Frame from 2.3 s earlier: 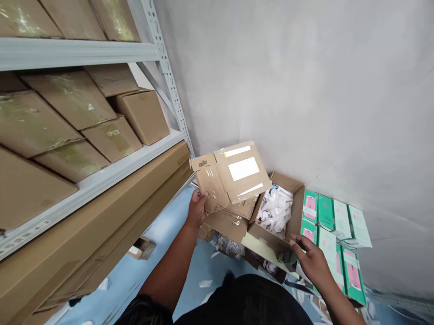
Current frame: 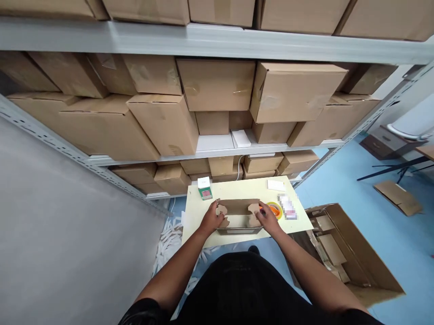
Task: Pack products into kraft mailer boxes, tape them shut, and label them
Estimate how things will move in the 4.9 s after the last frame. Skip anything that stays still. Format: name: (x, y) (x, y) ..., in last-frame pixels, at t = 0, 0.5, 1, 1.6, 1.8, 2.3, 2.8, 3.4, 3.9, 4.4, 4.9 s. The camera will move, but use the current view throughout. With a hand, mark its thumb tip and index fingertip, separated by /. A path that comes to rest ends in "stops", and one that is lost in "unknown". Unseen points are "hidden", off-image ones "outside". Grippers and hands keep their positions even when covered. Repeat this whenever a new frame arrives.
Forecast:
orange and blue tape dispenser: (274, 210) (274, 210) (274, 210) (274, 210) (274, 210) (274, 210) (274, 210) (270, 210) (276, 198) (246, 204) (246, 205)
left hand: (224, 214)/(222, 200) (226, 213)/(228, 207) (229, 229)/(226, 208) (230, 218)/(227, 206) (230, 215)/(227, 206) (230, 218)/(228, 216) (229, 216)/(224, 206) (229, 215)/(228, 208) (231, 218)/(235, 208) (225, 200)/(229, 204) (232, 197)/(233, 203)
right hand: (256, 211)/(257, 202) (261, 210)/(259, 202) (262, 224)/(260, 207) (258, 212)/(258, 202) (256, 210)/(258, 201) (258, 215)/(260, 201) (255, 213)/(258, 201) (267, 216)/(270, 214) (278, 197)/(280, 204) (246, 203)/(255, 206) (245, 204)/(255, 206)

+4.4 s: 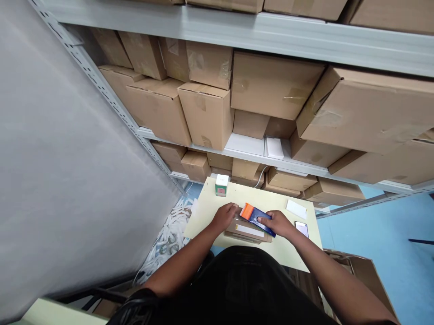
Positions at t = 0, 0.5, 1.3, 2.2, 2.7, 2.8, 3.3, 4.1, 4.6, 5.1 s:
kraft mailer box: (248, 229) (249, 230) (248, 234) (250, 232) (251, 232) (251, 232) (249, 232) (254, 233) (256, 236) (259, 235)
orange and blue tape dispenser: (257, 218) (257, 219) (257, 222) (255, 222) (266, 225) (265, 225) (260, 225) (262, 226) (261, 236) (270, 245)
left hand: (237, 206)/(240, 212) (245, 207)/(244, 212) (245, 214)/(243, 216) (246, 218)/(244, 217) (218, 212)/(220, 212) (221, 215)/(223, 216) (228, 219)/(229, 222) (246, 243)/(243, 215) (246, 251)/(244, 221) (249, 252)/(246, 225)
right hand: (258, 219)/(266, 226) (257, 219)/(266, 225) (257, 224)/(265, 228) (252, 222)/(264, 226) (263, 223)/(276, 229) (261, 223)/(274, 229) (256, 224)/(270, 230) (257, 225)/(270, 230) (255, 234)/(267, 235) (267, 243)/(279, 249)

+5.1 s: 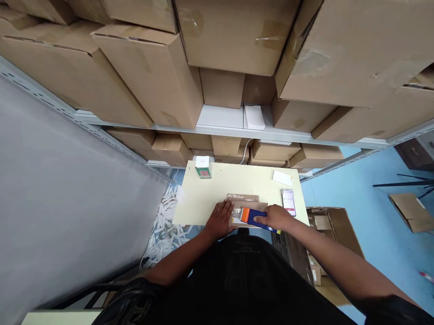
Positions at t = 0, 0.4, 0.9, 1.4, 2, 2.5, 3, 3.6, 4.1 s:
kraft mailer box: (245, 212) (250, 212) (253, 211) (252, 211) (251, 211) (251, 212) (250, 192) (246, 199) (246, 198)
orange and blue tape dispenser: (258, 218) (296, 219) (285, 215) (286, 233) (275, 208) (276, 209) (277, 213) stops
left hand: (238, 228)/(234, 204) (237, 226)/(234, 203) (238, 227)/(235, 202) (238, 227)/(234, 202) (229, 216)/(223, 200) (229, 213)/(226, 203) (225, 212)/(225, 194) (227, 209)/(224, 202) (228, 210)/(227, 203)
right hand: (254, 218)/(266, 220) (292, 218)/(303, 222) (277, 214)/(288, 215) (276, 220)/(285, 229) (269, 212)/(273, 215) (272, 214)/(271, 215) (274, 201)/(263, 203) (263, 208)/(258, 206) (259, 210)/(255, 211)

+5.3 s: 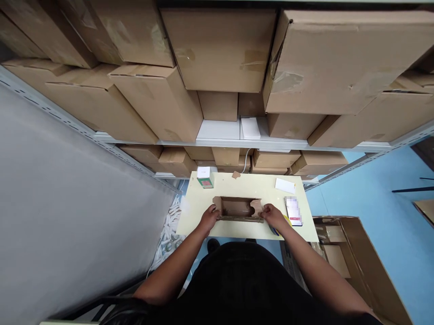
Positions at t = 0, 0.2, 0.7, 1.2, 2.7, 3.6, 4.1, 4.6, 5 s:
kraft mailer box: (238, 209) (238, 208) (241, 209) (241, 211) (159, 293) outside outside outside outside
left hand: (221, 209)/(219, 207) (225, 213)/(221, 207) (226, 217)/(220, 207) (227, 217)/(224, 208) outside outside outside unknown
right hand: (260, 212)/(262, 210) (252, 214)/(259, 210) (265, 210)/(262, 210) (261, 218)/(260, 217) (175, 284)/(193, 284) outside outside outside outside

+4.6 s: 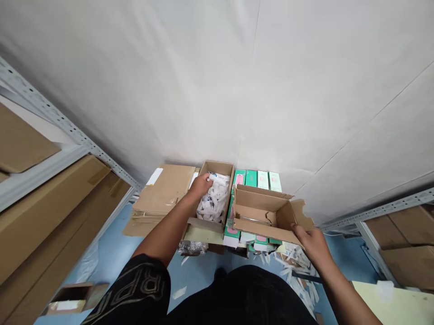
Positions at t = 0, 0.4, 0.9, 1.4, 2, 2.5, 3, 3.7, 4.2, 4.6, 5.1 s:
kraft mailer box: (268, 215) (260, 213) (281, 222) (324, 261) outside outside outside outside outside outside outside
bunch of white paper filler: (212, 183) (259, 194) (273, 219) (325, 258) outside outside outside outside hidden hidden hidden
left hand: (212, 181)/(213, 181) (244, 205)/(248, 200) (261, 208)/(267, 194) (309, 253)/(302, 232) outside outside outside outside outside outside outside
right hand: (292, 224)/(293, 237) (290, 220)/(289, 231) (314, 239)/(313, 256) (386, 316)/(370, 314) outside outside outside outside outside outside outside

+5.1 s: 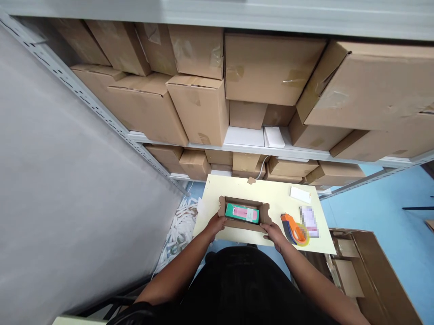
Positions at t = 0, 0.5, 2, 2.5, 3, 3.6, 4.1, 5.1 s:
kraft mailer box: (243, 214) (246, 215) outside outside outside outside outside (249, 213)
green and pink product carton: (242, 213) (243, 212) outside outside outside outside outside (246, 214)
white paper filler strips: hidden hidden hidden hidden hidden hidden outside (246, 216)
left hand: (227, 217)/(226, 212) (233, 222)/(230, 220) outside unknown
right hand: (261, 222)/(261, 224) (265, 213)/(266, 217) outside outside outside outside outside (267, 219)/(266, 229)

